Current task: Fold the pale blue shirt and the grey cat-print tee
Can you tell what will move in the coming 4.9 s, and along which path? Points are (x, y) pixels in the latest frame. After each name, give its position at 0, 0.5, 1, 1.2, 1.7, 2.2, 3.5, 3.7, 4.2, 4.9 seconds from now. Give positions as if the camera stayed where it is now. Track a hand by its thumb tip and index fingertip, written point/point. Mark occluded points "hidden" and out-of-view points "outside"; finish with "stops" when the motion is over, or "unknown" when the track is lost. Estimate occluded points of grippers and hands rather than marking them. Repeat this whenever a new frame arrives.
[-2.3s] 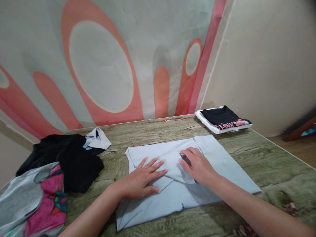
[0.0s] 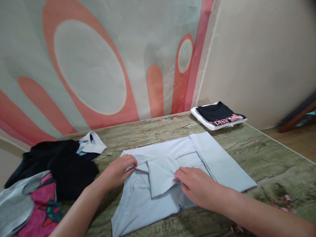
left hand: (133, 168)/(136, 169) (131, 170)/(134, 170) (132, 170)/(135, 170) (137, 170)/(145, 163) (148, 178)/(156, 177) (140, 182)/(142, 184) (135, 176)/(135, 179) (136, 171)/(136, 172) (139, 164)/(140, 167) (145, 155)/(145, 154)
right hand: (185, 183)/(179, 184) (185, 187)/(177, 181) (177, 185)/(171, 184) (174, 189)/(168, 187) (172, 191)/(163, 188) (174, 192)/(163, 184) (172, 195)/(165, 197) (171, 194)/(164, 197) (172, 198)/(164, 198) (171, 195)/(166, 190)

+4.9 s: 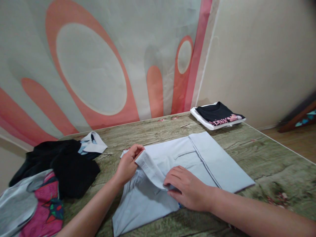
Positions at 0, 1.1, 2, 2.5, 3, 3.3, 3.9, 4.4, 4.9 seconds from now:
left hand: (146, 154)/(145, 153) (141, 157)/(143, 153) (142, 158)/(143, 154) (142, 158)/(142, 154) (143, 162)/(144, 156) (143, 163)/(144, 156) (141, 167)/(142, 158) (137, 174)/(134, 173) (136, 167)/(131, 173)
right hand: (170, 193)/(166, 188) (170, 178)/(171, 178) (177, 165)/(180, 170) (178, 165)/(176, 167) (171, 158)/(168, 151) (163, 152)/(163, 153) (175, 148)/(176, 149) (178, 169)/(178, 169) (177, 166)/(184, 171)

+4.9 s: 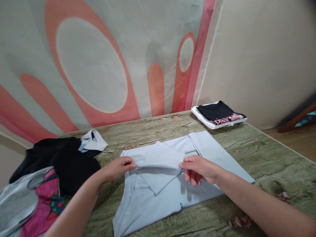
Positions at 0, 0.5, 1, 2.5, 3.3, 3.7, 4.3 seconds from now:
left hand: (137, 166)/(132, 171) (136, 175)/(133, 171) (136, 170)/(134, 168) (136, 170)/(137, 166) (137, 168)/(134, 171) (137, 169)/(134, 166) (135, 173)/(142, 171)
right hand: (178, 165)/(185, 170) (179, 171)/(182, 171) (175, 149)/(175, 149) (158, 193)/(161, 193) (175, 157)/(178, 162) (179, 177)/(182, 171) (189, 177)/(182, 178)

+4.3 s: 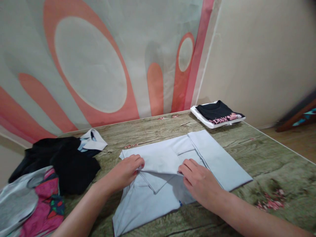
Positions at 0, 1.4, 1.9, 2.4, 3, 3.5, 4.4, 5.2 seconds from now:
left hand: (134, 172)/(142, 171) (162, 170)/(163, 167) (165, 159)/(167, 157) (162, 156)/(164, 155) (168, 148)/(166, 148) (150, 154)/(152, 146) (161, 173)/(163, 168) (154, 172)/(159, 168)
right hand: (188, 176)/(181, 177) (184, 191)/(175, 175) (177, 183)/(184, 190) (180, 183)/(188, 188) (182, 176)/(180, 177) (182, 175)/(180, 176) (179, 184)/(179, 178) (185, 176)/(184, 176)

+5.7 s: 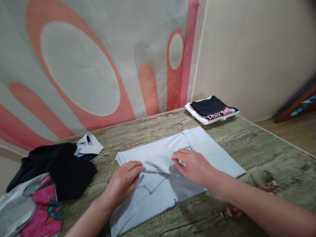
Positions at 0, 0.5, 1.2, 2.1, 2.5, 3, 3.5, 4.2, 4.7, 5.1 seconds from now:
left hand: (137, 173)/(145, 170) (142, 179)/(151, 173) (146, 183)/(153, 169) (130, 171)/(135, 167) (135, 175)/(142, 167) (147, 185)/(155, 171) (141, 178)/(147, 166) (127, 172)/(136, 167) (127, 172)/(128, 170) (127, 169)/(127, 168)
right hand: (176, 161)/(173, 162) (163, 152)/(164, 152) (176, 193)/(163, 184) (179, 172)/(178, 178) (180, 171)/(179, 166) (180, 172)/(176, 170) (178, 176)/(175, 176) (179, 180)/(175, 181) (164, 156)/(161, 157) (161, 150)/(161, 150)

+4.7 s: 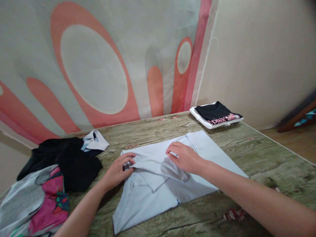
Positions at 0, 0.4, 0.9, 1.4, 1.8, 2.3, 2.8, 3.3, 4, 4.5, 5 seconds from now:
left hand: (134, 168)/(135, 166) (133, 165)/(133, 165) (133, 160)/(133, 164) (132, 159)/(131, 164) (142, 169)/(147, 159) (136, 165)/(139, 162) (137, 169)/(141, 164) (140, 166)/(143, 163) (134, 165)/(137, 164) (130, 168)/(132, 167) (126, 162)/(132, 152)
right hand: (170, 155)/(168, 156) (166, 150)/(166, 150) (165, 154)/(166, 152) (174, 175)/(168, 174) (170, 177)/(168, 180) (171, 176)/(174, 178) (172, 180)/(168, 178) (173, 174)/(172, 173) (176, 178)/(173, 177) (173, 188)/(177, 184) (174, 176)/(177, 178)

